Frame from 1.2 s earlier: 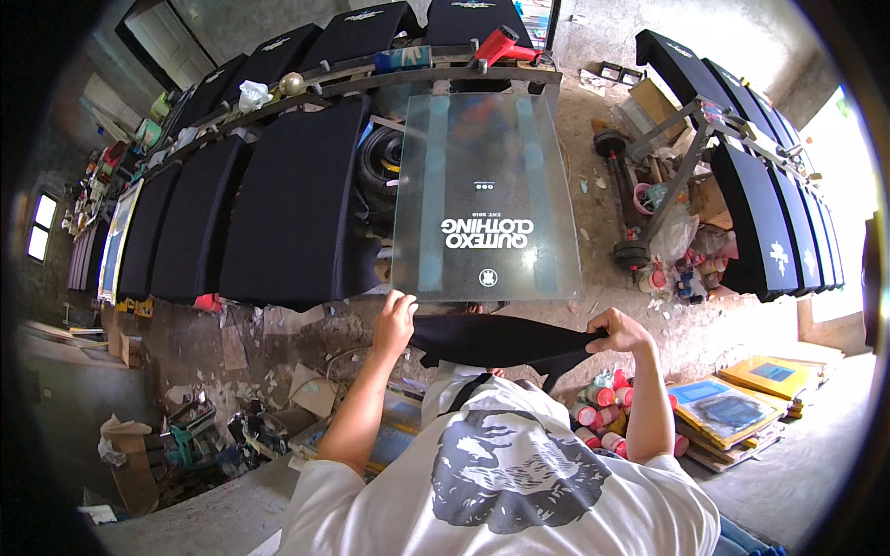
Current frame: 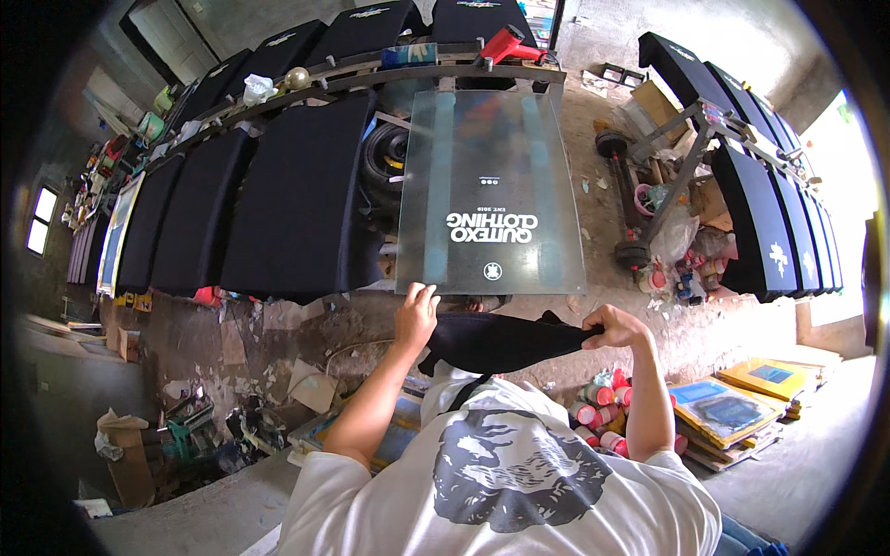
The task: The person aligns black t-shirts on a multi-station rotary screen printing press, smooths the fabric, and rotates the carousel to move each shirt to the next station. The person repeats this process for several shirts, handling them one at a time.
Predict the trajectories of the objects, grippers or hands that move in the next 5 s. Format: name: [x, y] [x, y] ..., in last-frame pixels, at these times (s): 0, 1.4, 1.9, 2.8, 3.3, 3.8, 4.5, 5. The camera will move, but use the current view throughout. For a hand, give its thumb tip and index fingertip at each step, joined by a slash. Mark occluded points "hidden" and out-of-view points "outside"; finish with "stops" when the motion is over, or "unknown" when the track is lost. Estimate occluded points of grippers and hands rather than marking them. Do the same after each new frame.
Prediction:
black t-shirt: [501, 342] [490, 353] [494, 325] [490, 230] [489, 199] [484, 178] [488, 183] [490, 187]
left hand: [436, 298]/[433, 291] [386, 327]/[379, 319] [398, 315]/[391, 314] [394, 163]/[397, 167] [404, 123]/[404, 125] [405, 87]/[398, 88] [407, 112]/[402, 124] [391, 223]/[390, 239]
right hand: [588, 349]/[588, 336] [589, 355]/[591, 345] [593, 310]/[597, 313] [576, 169]/[581, 175] [571, 126]/[574, 127] [555, 90]/[561, 90] [555, 110]/[558, 113] [575, 222]/[578, 212]

